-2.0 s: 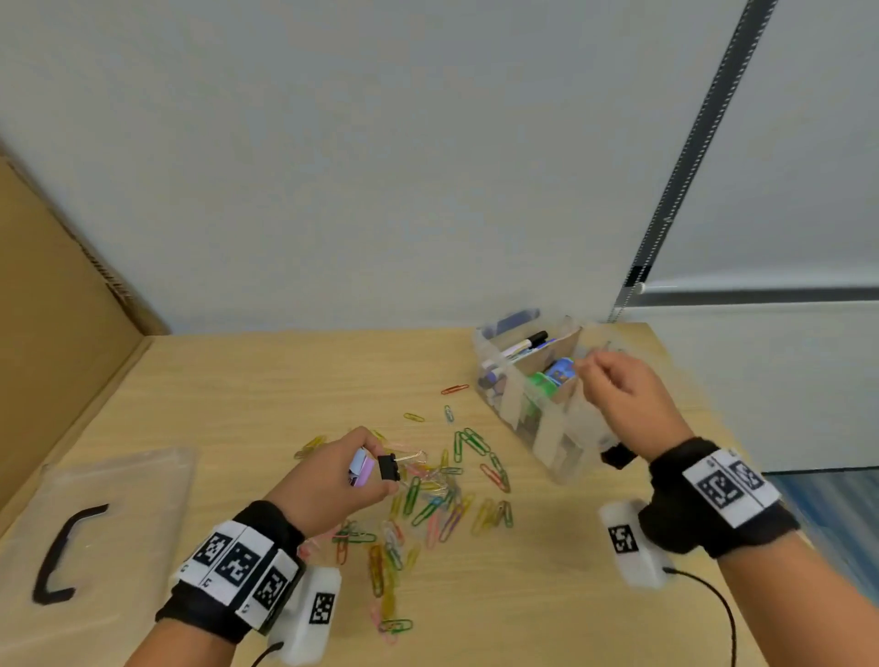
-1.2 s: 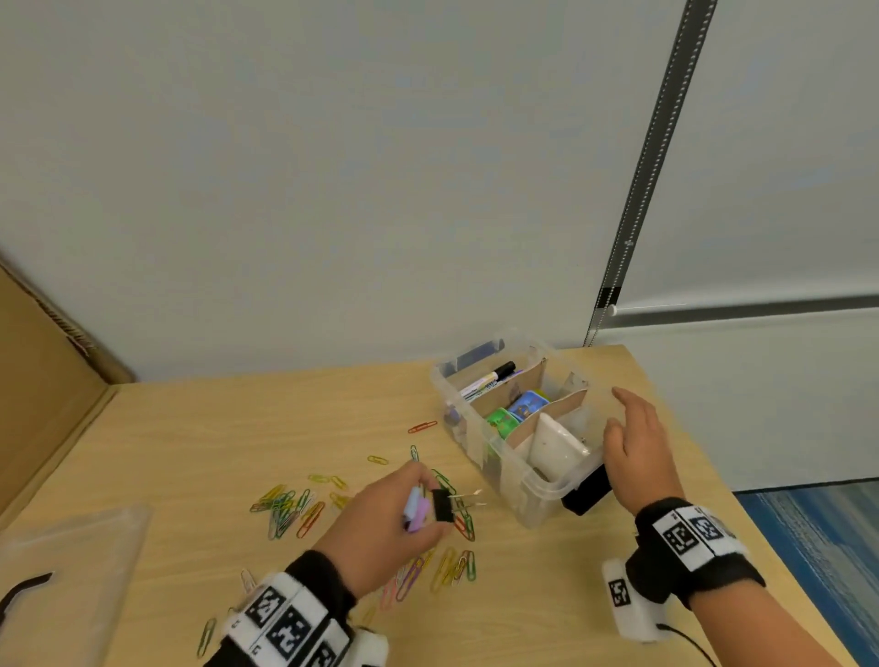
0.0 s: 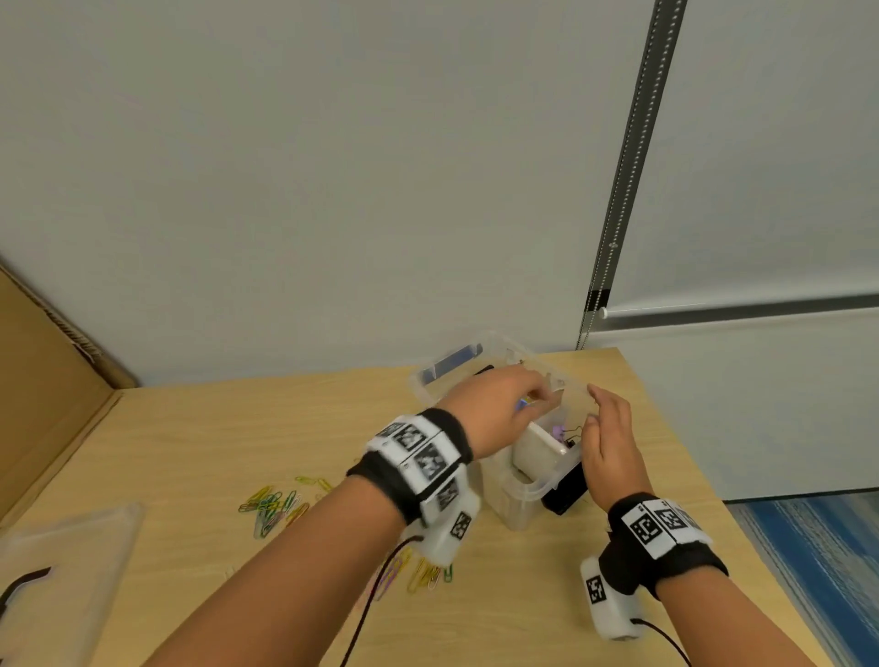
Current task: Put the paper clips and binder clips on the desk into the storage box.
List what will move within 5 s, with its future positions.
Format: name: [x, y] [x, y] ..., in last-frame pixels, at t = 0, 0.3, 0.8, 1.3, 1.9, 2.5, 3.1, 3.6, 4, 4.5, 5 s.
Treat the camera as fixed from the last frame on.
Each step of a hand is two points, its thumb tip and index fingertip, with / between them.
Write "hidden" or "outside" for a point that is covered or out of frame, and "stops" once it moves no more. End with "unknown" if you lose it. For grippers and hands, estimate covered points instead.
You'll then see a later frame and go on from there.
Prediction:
bunch of colored paper clips: [405, 567] [405, 567] [354, 559] [359, 570] [362, 570] [363, 576] [338, 577] [332, 584] [343, 569] [335, 568] [343, 572]
left hand: [541, 405]/[550, 399] [348, 481]/[368, 469] [240, 529]/[258, 484] [274, 559]/[302, 508] [296, 508]/[314, 467] [312, 511]/[343, 467] [204, 647]/[221, 599] [254, 655]/[251, 595] [312, 612]/[297, 504] [296, 613]/[320, 523] [298, 568]/[318, 550]
right hand: [593, 419]/[589, 388] [569, 423]/[578, 389] [396, 520]/[414, 484] [378, 547]/[375, 517] [392, 493]/[381, 447] [370, 507]/[355, 464] [373, 616]/[413, 524] outside/[376, 542] [329, 617]/[372, 521] [300, 625]/[356, 523] [379, 556]/[358, 542]

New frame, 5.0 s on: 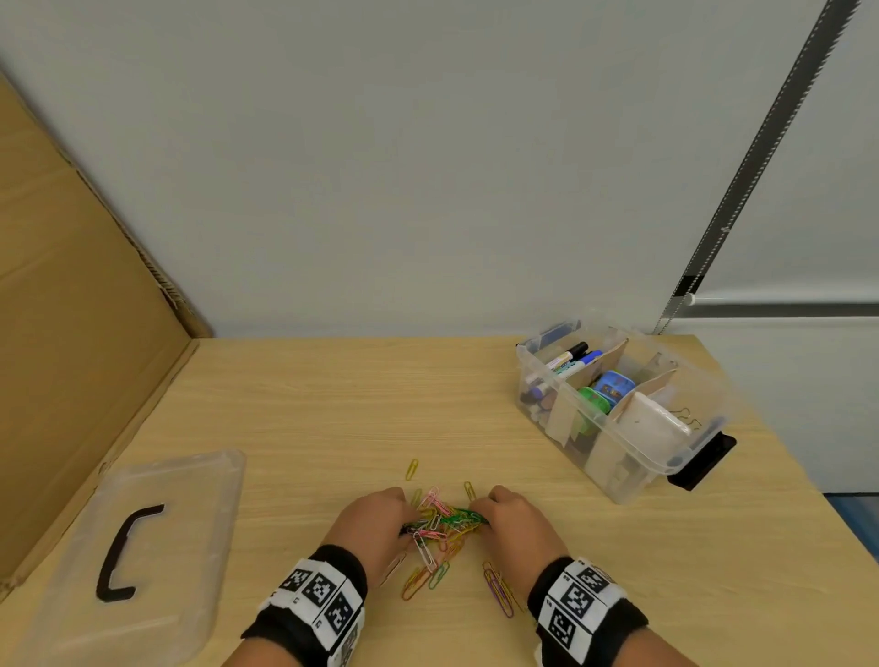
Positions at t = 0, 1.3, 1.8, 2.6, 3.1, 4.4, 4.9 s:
bunch of colored paper clips: [442, 531] [449, 536] [455, 536] [452, 487] [452, 487] [450, 524] [441, 521]
left hand: [414, 523]/[426, 508] [428, 498]/[434, 477] [434, 510]/[441, 489] [639, 421]/[630, 420] [615, 403]/[637, 396] [430, 515]/[440, 497] [433, 497]/[437, 482]
right hand: [491, 518]/[465, 503] [656, 419]/[637, 412] [655, 398]/[633, 400] [718, 418]/[720, 387] [719, 419]/[715, 396] [470, 522]/[455, 509] [531, 468]/[526, 463]

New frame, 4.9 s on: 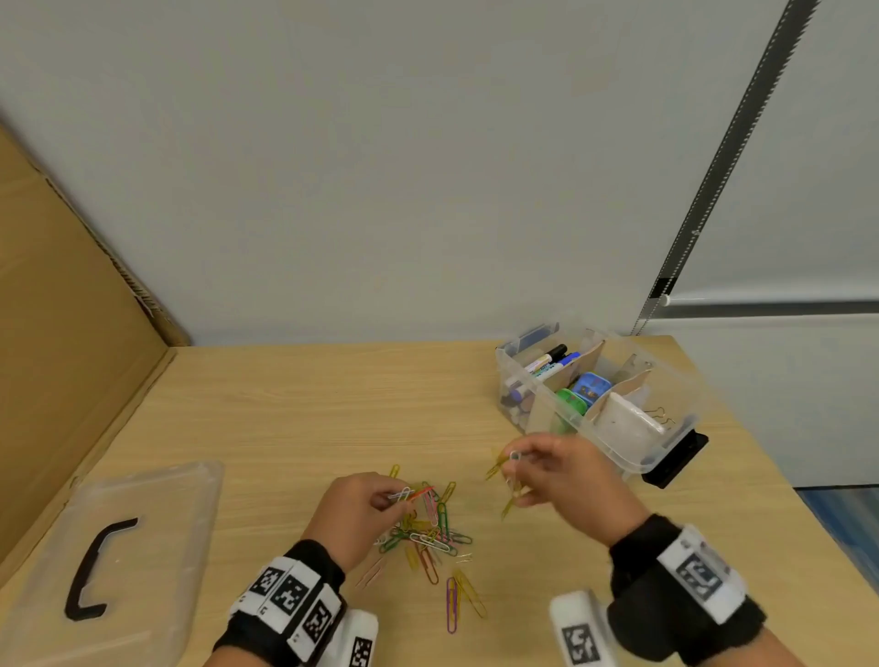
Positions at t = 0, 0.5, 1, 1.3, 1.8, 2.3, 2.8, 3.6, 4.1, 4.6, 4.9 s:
bunch of colored paper clips: [420, 525] [426, 522] [452, 509] [648, 403] [449, 519] [449, 519] [418, 539] [437, 521] [487, 460] [542, 447] [510, 474]
left hand: [412, 501]/[416, 486] [422, 496]/[425, 484] [469, 481]/[478, 469] [641, 414]/[639, 397] [619, 422]/[620, 416] [385, 483]/[396, 449] [418, 569]/[425, 497] [437, 508]/[443, 496] [496, 469]/[502, 459] [548, 457]/[558, 447] [628, 422]/[621, 419]
right hand: [507, 470]/[502, 465] [615, 414]/[605, 417] [674, 398]/[671, 381] [676, 418]/[688, 391] [676, 420]/[686, 391] [505, 488]/[509, 445] [422, 566]/[421, 508] [453, 519]/[447, 518] [629, 416]/[618, 414] [668, 392]/[656, 379] [676, 419]/[695, 390]

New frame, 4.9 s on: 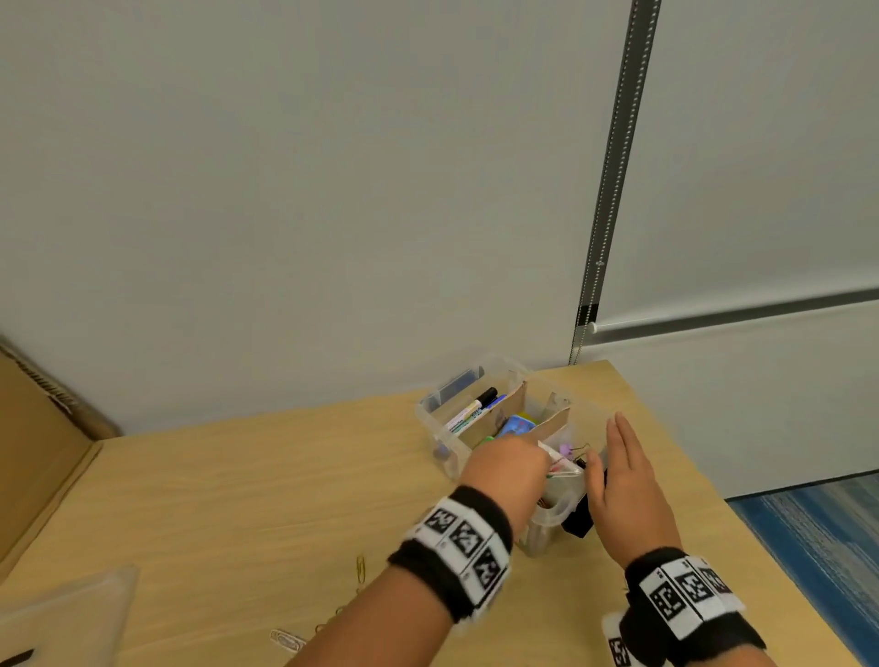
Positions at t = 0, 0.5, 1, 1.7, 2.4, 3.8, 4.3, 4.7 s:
bunch of colored paper clips: [403, 552] [374, 595] [350, 631] [347, 628] [354, 620] stops
left hand: [538, 470]/[535, 465] [512, 477]/[520, 467] outside/[307, 613] [304, 636]/[309, 625] [278, 613]/[283, 621] [273, 592]/[288, 593] [280, 597]/[277, 632] [295, 648]/[292, 648]
right hand: [590, 458]/[609, 423] [594, 463]/[608, 426] [371, 653]/[390, 592] [381, 613]/[372, 605] [358, 658]/[362, 649] [381, 645]/[391, 645] [390, 638]/[398, 637] [390, 665]/[402, 662]

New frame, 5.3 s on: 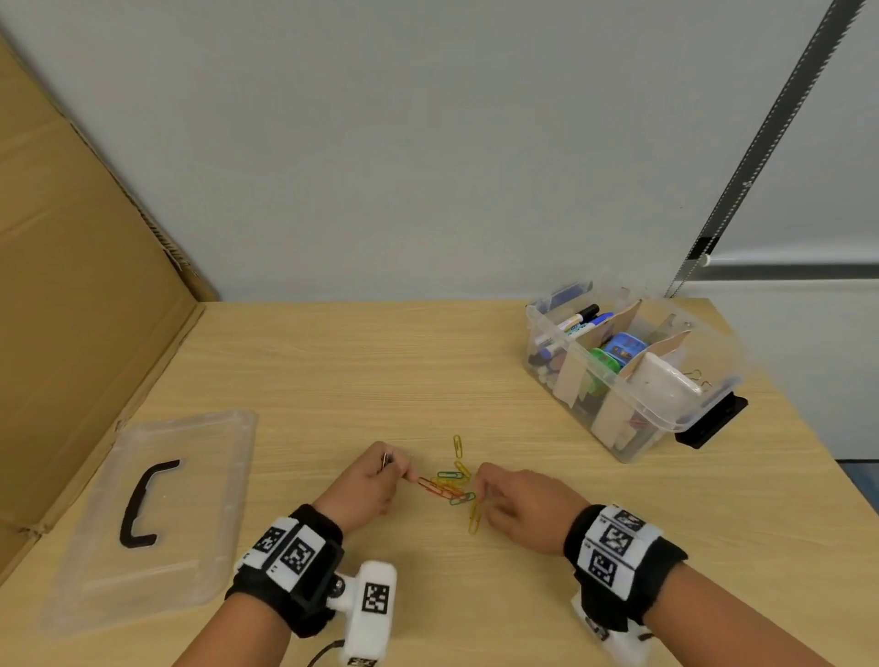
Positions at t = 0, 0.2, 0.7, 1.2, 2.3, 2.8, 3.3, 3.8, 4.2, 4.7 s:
bunch of colored paper clips: [452, 484] [450, 484] [455, 485] [448, 487] [451, 471] [457, 469] [452, 474] [436, 505] hidden hidden
left hand: [402, 462]/[409, 470] [401, 458]/[421, 448] [441, 487]/[438, 475] [433, 491]/[427, 479] [398, 466]/[415, 475] [455, 471]/[443, 471] [451, 476]/[445, 472] [437, 508]/[431, 501] [431, 512]/[422, 503] [380, 446]/[374, 464]
right hand: [489, 505]/[479, 501] [479, 508]/[473, 505] [480, 507]/[491, 520] [454, 514]/[455, 492] [454, 479]/[452, 465] [519, 438]/[524, 454] [492, 439]/[484, 431] [470, 453]/[477, 446] [496, 453]/[502, 467] [438, 495]/[438, 491]

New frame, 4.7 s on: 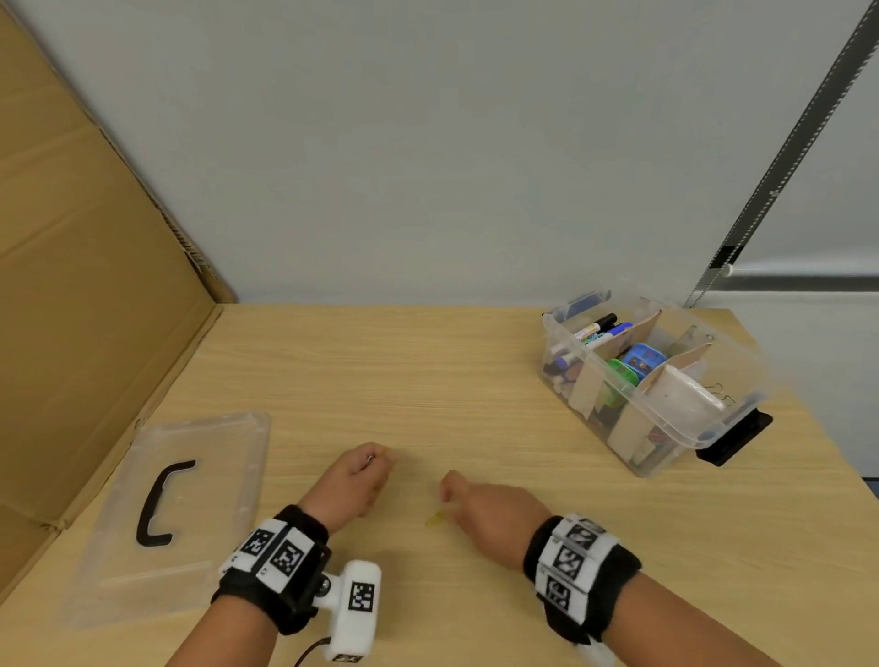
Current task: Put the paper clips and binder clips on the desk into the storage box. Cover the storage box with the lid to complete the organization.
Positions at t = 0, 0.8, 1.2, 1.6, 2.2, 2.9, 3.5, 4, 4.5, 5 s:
clear storage box with dividers: [651, 382] [651, 382] [651, 382] [651, 382] [651, 382] [613, 375] [606, 380] stops
clear lid with black handle: [172, 510] [172, 510] [172, 510] [172, 510] [172, 510] [172, 510] [172, 510] [172, 510] [199, 508] [247, 449]
left hand: [393, 453]/[387, 471] [431, 438]/[427, 456] [450, 441]/[446, 460] [437, 451]/[433, 470] [681, 391]/[670, 389] [678, 412]/[659, 414] [487, 432]/[488, 394] [210, 475]/[183, 442] [187, 469]/[131, 449] [200, 394]/[198, 342]
right hand: [451, 504]/[450, 500] [586, 433]/[587, 439] [666, 387]/[663, 393] [655, 393]/[648, 406] [733, 384]/[763, 355] [705, 366]/[719, 329] [686, 364]/[710, 329] [346, 466]/[337, 427] [252, 489]/[261, 440] [275, 379]/[310, 317]

